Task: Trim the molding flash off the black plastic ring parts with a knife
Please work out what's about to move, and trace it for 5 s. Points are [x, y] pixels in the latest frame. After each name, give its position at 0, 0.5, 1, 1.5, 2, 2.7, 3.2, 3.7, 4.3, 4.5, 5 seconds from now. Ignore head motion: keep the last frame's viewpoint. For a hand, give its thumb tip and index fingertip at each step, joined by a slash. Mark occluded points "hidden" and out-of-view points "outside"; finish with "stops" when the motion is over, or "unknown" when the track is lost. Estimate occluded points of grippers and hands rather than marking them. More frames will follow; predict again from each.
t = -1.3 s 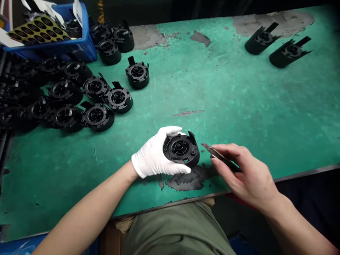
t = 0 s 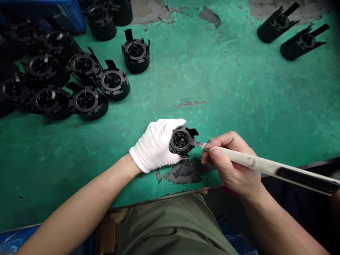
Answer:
black plastic ring part: [182, 140] [179, 141] [172, 131] [173, 141] [175, 146] stops
white-handled trimming knife: [258, 164] [220, 169] [250, 164] [210, 156] [200, 162] [199, 161] [199, 159] [198, 159] [195, 158] stops
left hand: [184, 152]/[184, 123] [186, 164]/[181, 119] [189, 156]/[171, 112] [185, 165]/[174, 116] [180, 164]/[186, 130] [183, 164]/[186, 134] [182, 166]/[184, 132] [182, 166]/[185, 131] [181, 166]/[183, 131] stops
right hand: [209, 149]/[209, 149] [202, 149]/[195, 148] [224, 159]/[207, 129] [215, 165]/[203, 149] [201, 168]/[192, 150] [198, 166]/[189, 150] [201, 163]/[192, 147] [201, 164]/[191, 146] [201, 162]/[185, 150] [201, 162]/[184, 150] [199, 161]/[188, 149]

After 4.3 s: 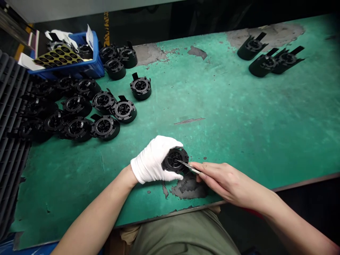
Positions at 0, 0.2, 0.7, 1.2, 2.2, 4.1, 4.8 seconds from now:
black plastic ring part: [176, 160] [177, 160] [176, 160] [176, 158] [171, 157] [164, 152] [165, 148]
white-handled trimming knife: [197, 171] [197, 171] [197, 170] [200, 167] [194, 171] [181, 144] [190, 154]
left hand: [184, 179]/[183, 147] [184, 180]/[182, 146] [184, 180]/[181, 146] [184, 180]/[182, 146] [175, 166]/[173, 142] [171, 169]/[165, 138] [166, 164]/[163, 135]
right hand: [203, 176]/[187, 164] [202, 176]/[186, 165] [200, 174]/[189, 163] [202, 171]/[190, 160] [196, 180]/[189, 164] [175, 149]/[170, 141] [190, 157]/[188, 155]

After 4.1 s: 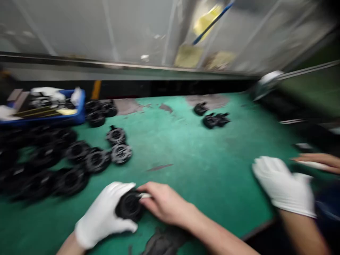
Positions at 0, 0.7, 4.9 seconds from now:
white-handled trimming knife: [146, 196] [153, 207] [166, 214]
left hand: [135, 227]/[133, 188] [128, 224]/[130, 186] unknown
right hand: [139, 203]/[136, 193] [153, 211]/[151, 208] [155, 218]/[157, 213]

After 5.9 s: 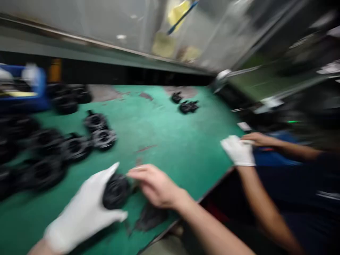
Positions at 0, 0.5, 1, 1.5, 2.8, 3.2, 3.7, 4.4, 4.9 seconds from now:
white-handled trimming knife: [135, 181] [151, 189] [142, 188] [136, 188] hidden [137, 203] [136, 198] stops
right hand: [143, 187]/[129, 182] [149, 196]/[142, 184] [144, 191]/[138, 185] [145, 190]/[138, 189] unknown

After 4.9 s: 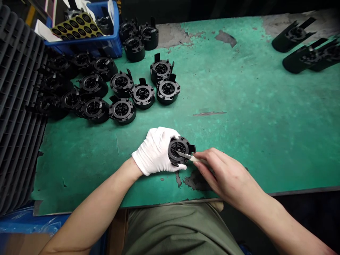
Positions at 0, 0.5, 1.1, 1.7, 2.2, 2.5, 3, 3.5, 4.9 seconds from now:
black plastic ring part: [179, 151] [179, 151] [179, 151] [179, 150] [179, 150] [179, 151] [176, 158] [177, 160] [178, 145]
white-handled trimming knife: [197, 159] [197, 159] [197, 159] [197, 158] [215, 150] [211, 158] [206, 150] [203, 147] [207, 147]
left hand: [190, 171]/[178, 137] [190, 171]/[178, 137] [189, 170]/[178, 137] [188, 170]/[179, 137] [189, 169]/[179, 137] [186, 171]/[181, 128] [186, 177]/[182, 130] [185, 183]/[183, 131] [180, 165]/[183, 133]
right hand: [198, 165]/[195, 160] [197, 164]/[196, 160] [198, 163]/[198, 160] [197, 162]/[198, 160] [210, 153]/[210, 148] [208, 161]/[206, 153] [207, 154]/[199, 152] [202, 149]/[195, 145] [203, 152]/[196, 148]

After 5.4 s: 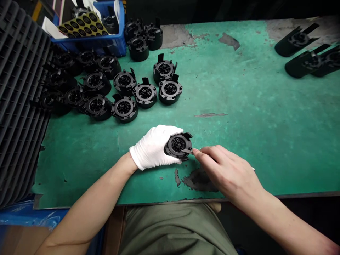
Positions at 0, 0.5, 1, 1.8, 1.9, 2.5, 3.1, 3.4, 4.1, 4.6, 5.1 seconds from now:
black plastic ring part: [179, 145] [181, 146] [190, 155] stops
white-handled trimming knife: [207, 156] [202, 163] [216, 155] [219, 155] [218, 155] [221, 156] [221, 156] [220, 156] [225, 155] [225, 162] [219, 158]
left hand: [182, 161]/[183, 134] [188, 167]/[182, 131] [196, 175]/[193, 145] [200, 172]/[193, 148] [201, 171]/[193, 148] [201, 171]/[193, 149] [200, 170]/[193, 148] [201, 170]/[191, 149] [200, 169]/[194, 148] stops
right hand: [204, 157]/[196, 154] [199, 167]/[193, 161] [215, 159]/[211, 154] [214, 159]/[209, 153] [214, 159]/[209, 152] [216, 158]/[210, 152] [216, 159]/[212, 153] [216, 160]/[212, 154] [218, 157]/[211, 152] [219, 161]/[209, 155] [217, 161]/[213, 154]

